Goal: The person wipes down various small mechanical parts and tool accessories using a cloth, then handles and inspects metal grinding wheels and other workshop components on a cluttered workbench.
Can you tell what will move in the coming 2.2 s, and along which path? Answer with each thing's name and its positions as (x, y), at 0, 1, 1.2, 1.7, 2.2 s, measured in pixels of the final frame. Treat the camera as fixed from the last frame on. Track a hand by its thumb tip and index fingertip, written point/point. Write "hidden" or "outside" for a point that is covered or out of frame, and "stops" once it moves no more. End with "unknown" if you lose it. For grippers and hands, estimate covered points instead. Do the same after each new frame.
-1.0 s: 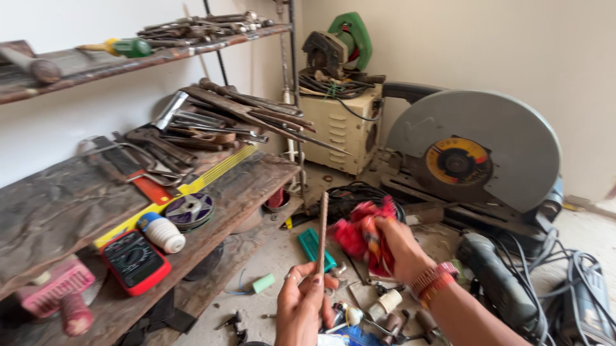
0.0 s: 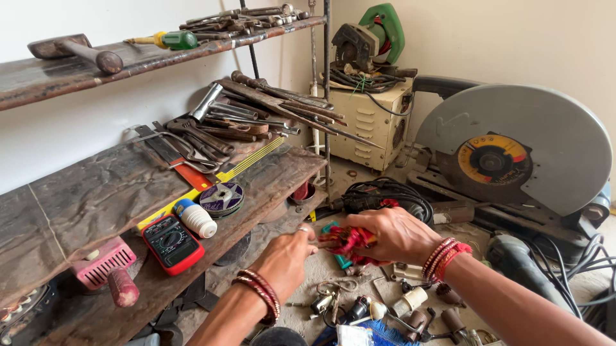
red patterned cloth: (354, 242) (348, 302) (348, 302) hidden hidden
thin rusty metal rod: (321, 241) (287, 217) (260, 191) (179, 143) (174, 155)
left hand: (303, 247)/(311, 242) (242, 231)/(252, 234) (201, 192)/(197, 187) (162, 163)/(155, 138) (176, 171)/(172, 147)
right hand: (350, 254)/(338, 223) (336, 196)/(326, 195) (320, 173)/(309, 175) (210, 150)/(207, 143) (175, 156)/(175, 146)

